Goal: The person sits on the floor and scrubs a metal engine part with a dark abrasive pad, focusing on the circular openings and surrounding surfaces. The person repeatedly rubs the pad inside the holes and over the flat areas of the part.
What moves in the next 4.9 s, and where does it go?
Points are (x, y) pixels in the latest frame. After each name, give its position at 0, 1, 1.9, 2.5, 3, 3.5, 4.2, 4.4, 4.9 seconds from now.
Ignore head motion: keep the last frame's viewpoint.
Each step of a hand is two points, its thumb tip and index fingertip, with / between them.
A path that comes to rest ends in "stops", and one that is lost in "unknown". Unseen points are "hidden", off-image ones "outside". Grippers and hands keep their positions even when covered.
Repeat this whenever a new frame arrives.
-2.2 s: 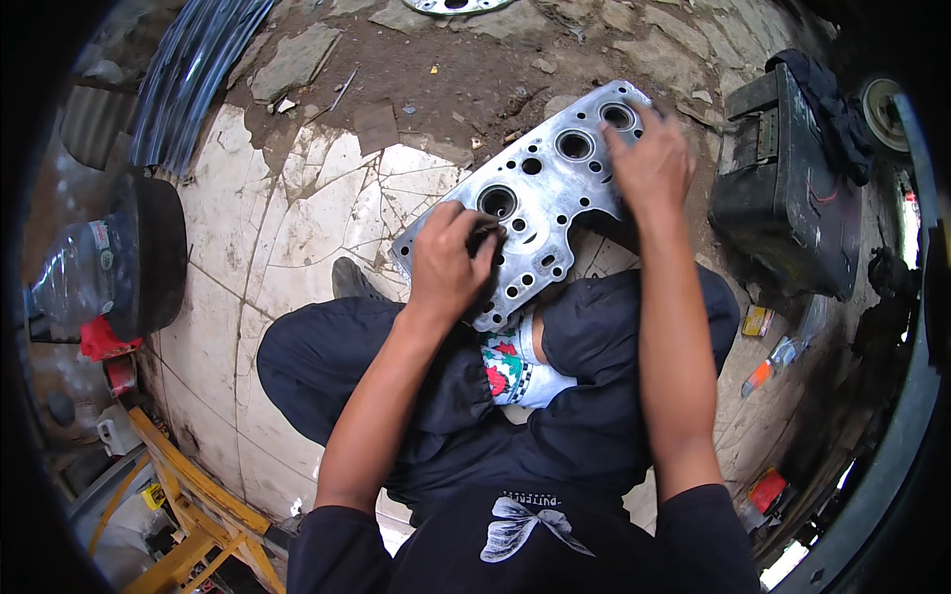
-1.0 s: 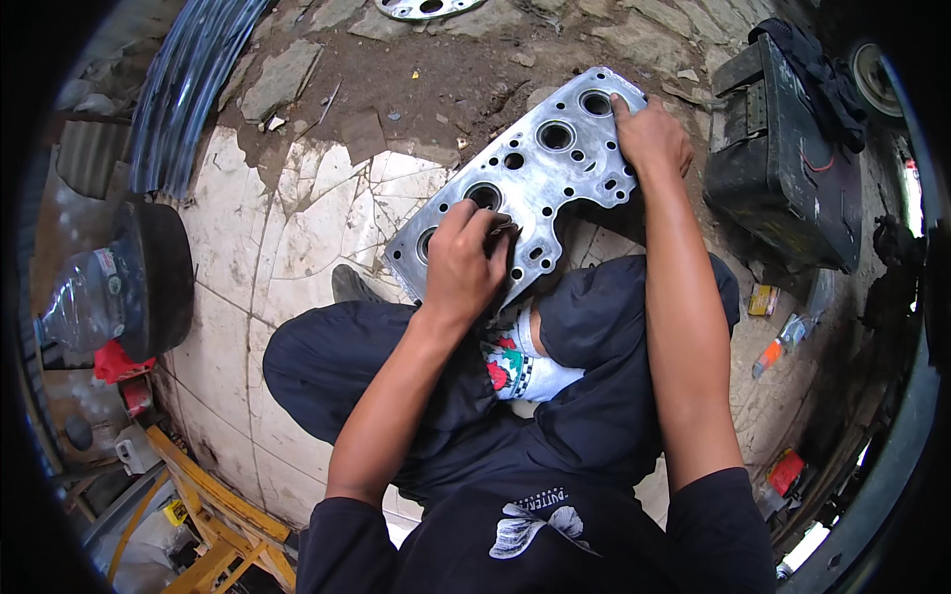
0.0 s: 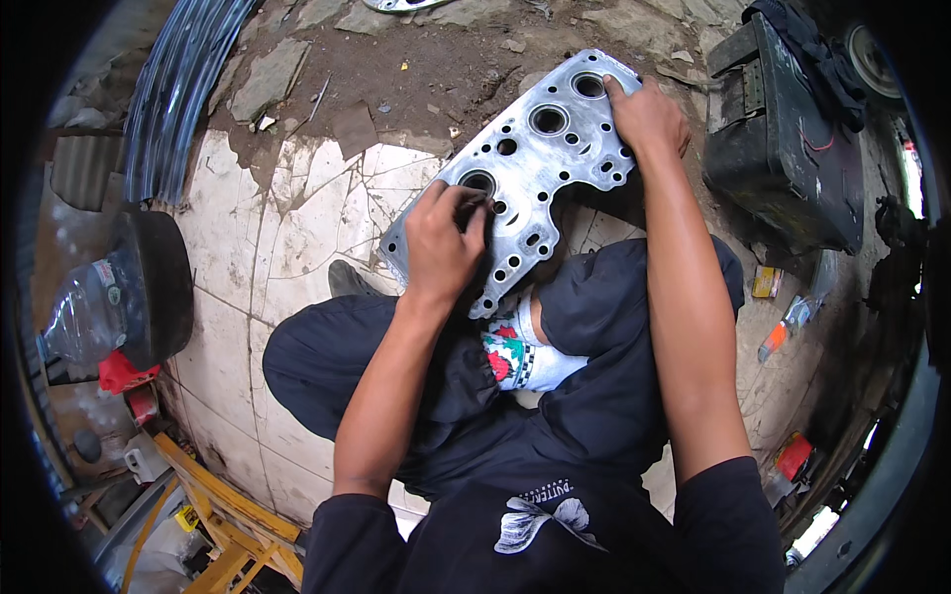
dark brown abrasive pad: (471, 208) (502, 230) (475, 207) (486, 211) (448, 196) (427, 187) (447, 198) (441, 196) (401, 167)
left hand: (495, 217)/(490, 209) (508, 225)/(501, 218) (490, 208)/(487, 202) (500, 217)/(499, 211) (472, 200)/(466, 197) (455, 191)/(448, 188) (453, 189)/(444, 185) (449, 193)/(440, 190) (420, 178)/(398, 148)

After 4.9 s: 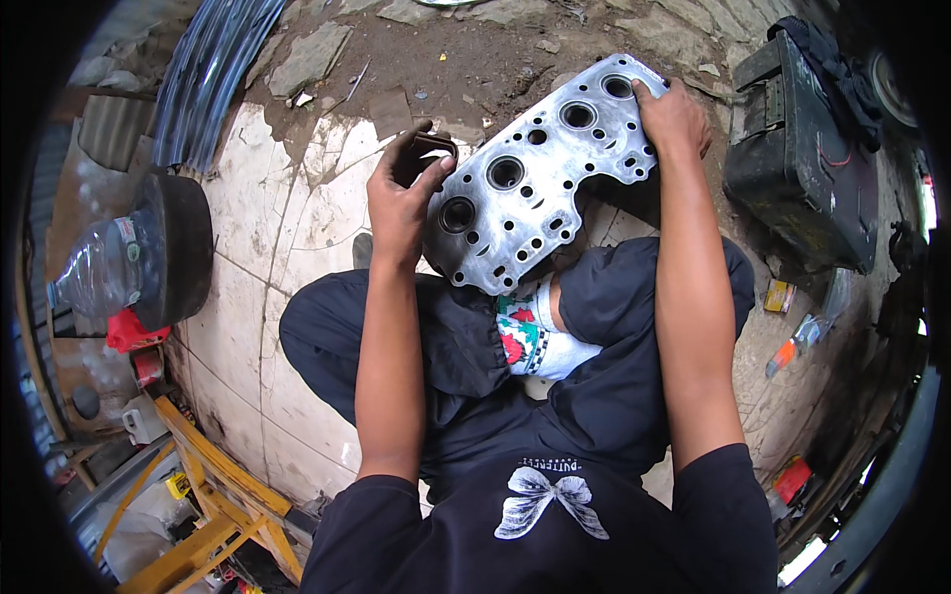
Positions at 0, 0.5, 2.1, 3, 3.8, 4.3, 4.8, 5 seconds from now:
dark brown abrasive pad: (434, 148) (461, 165) (554, 191) (555, 190) (547, 196) stops
left hand: (452, 159)/(432, 130) (450, 154)/(448, 131) (489, 162)/(482, 159) (488, 167)/(464, 172) stops
right hand: (639, 82)/(676, 79) (474, 156)/(473, 133) (553, 206)/(542, 191) (559, 202)/(546, 192) (549, 206)/(538, 196) stops

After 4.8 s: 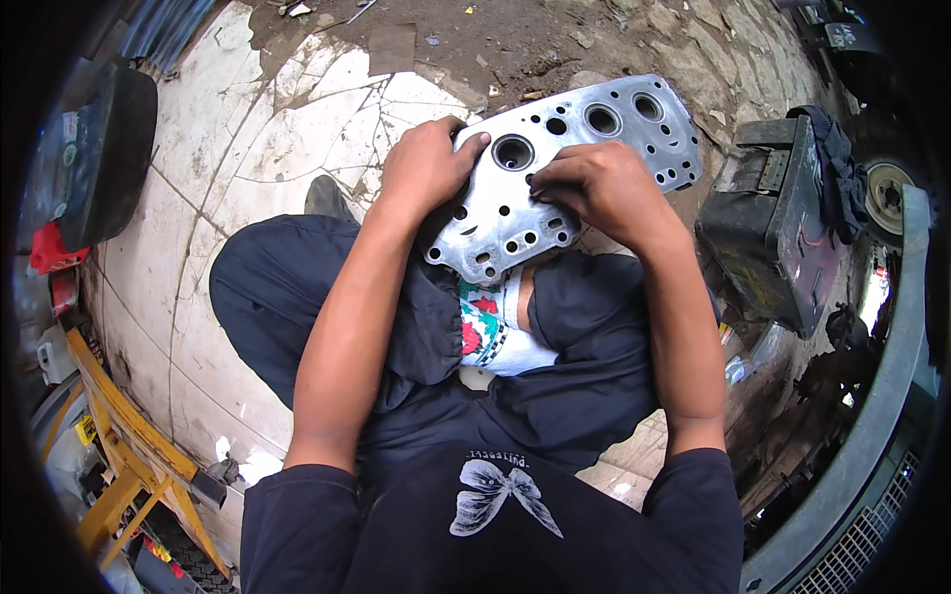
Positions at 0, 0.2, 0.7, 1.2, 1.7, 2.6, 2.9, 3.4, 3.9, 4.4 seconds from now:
dark brown abrasive pad: (551, 190) (548, 191) (577, 163) (604, 138) (640, 96) (549, 184) stops
left hand: (486, 138)/(458, 136) (486, 137)/(459, 133) (486, 137)/(460, 133) (486, 140)/(459, 132) (539, 202)/(478, 111) (502, 134)/(461, 125) stops

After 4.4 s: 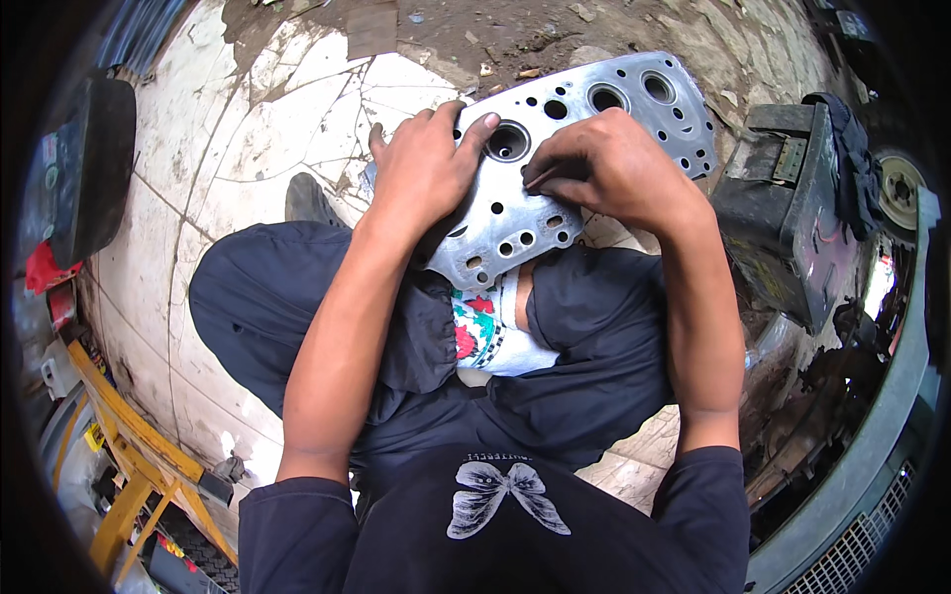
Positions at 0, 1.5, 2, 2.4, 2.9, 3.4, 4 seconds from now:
dark brown abrasive pad: (545, 177) (542, 179) (547, 180) (534, 195) (537, 186) (542, 183) (534, 179)

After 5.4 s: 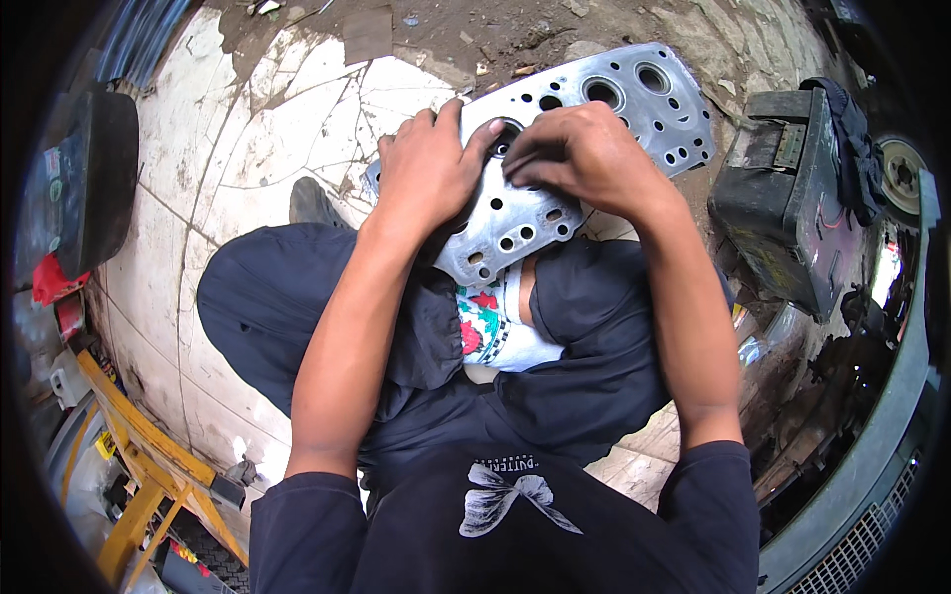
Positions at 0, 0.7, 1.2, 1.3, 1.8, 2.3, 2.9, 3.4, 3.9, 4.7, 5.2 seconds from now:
dark brown abrasive pad: (525, 162) (669, 64) (613, 71) (583, 93) (460, 112) (507, 176) (507, 181) (519, 174) (509, 184) (499, 162) (510, 164)
left hand: (499, 128)/(451, 105) (537, 157)/(456, 88) (507, 119)/(476, 87) (514, 120)/(509, 96) (472, 112)/(468, 105) (520, 184)/(514, 165) (514, 188)/(511, 168) (517, 181)/(521, 164) (515, 181)/(512, 171) (508, 173)/(502, 141) (515, 175)/(517, 142)
right hand: (528, 169)/(522, 150) (648, 63)/(659, 47) (602, 84)/(613, 56) (566, 98)/(582, 64) (532, 127)/(532, 75) (740, 74)/(728, 67) (696, 56)/(706, 60) (651, 46)/(673, 63) (653, 57)/(675, 73) stops

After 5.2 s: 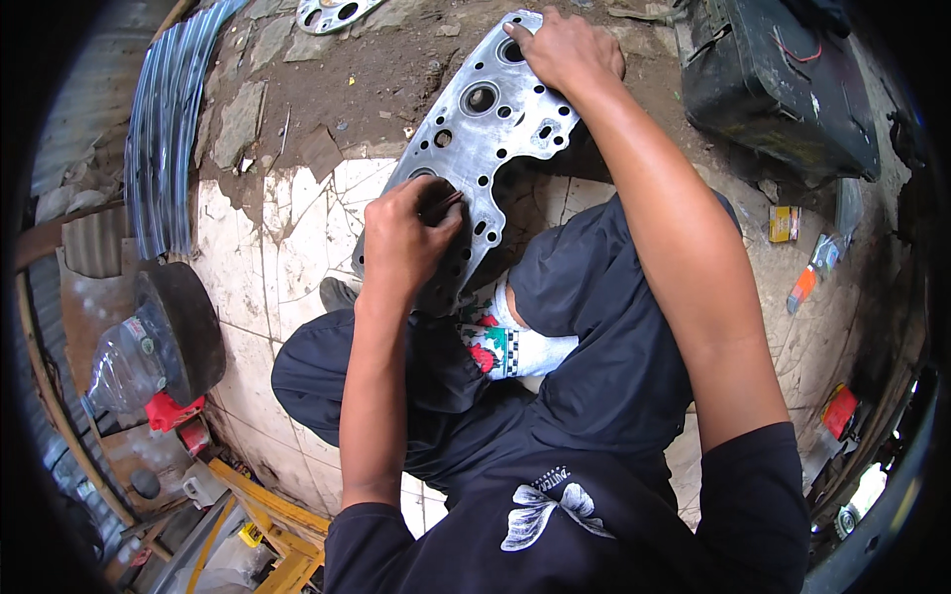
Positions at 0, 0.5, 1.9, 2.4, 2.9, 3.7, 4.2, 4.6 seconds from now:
dark brown abrasive pad: (444, 203) (444, 222) (434, 206) (431, 214) (433, 211) (430, 195) (429, 211) (436, 226)
left hand: (453, 210)/(441, 183) (453, 224)/(449, 207) (448, 208)/(431, 196) (448, 213)/(428, 202) (449, 216)/(427, 202) (443, 206)/(426, 196) (445, 219)/(428, 202) (450, 227)/(441, 210)

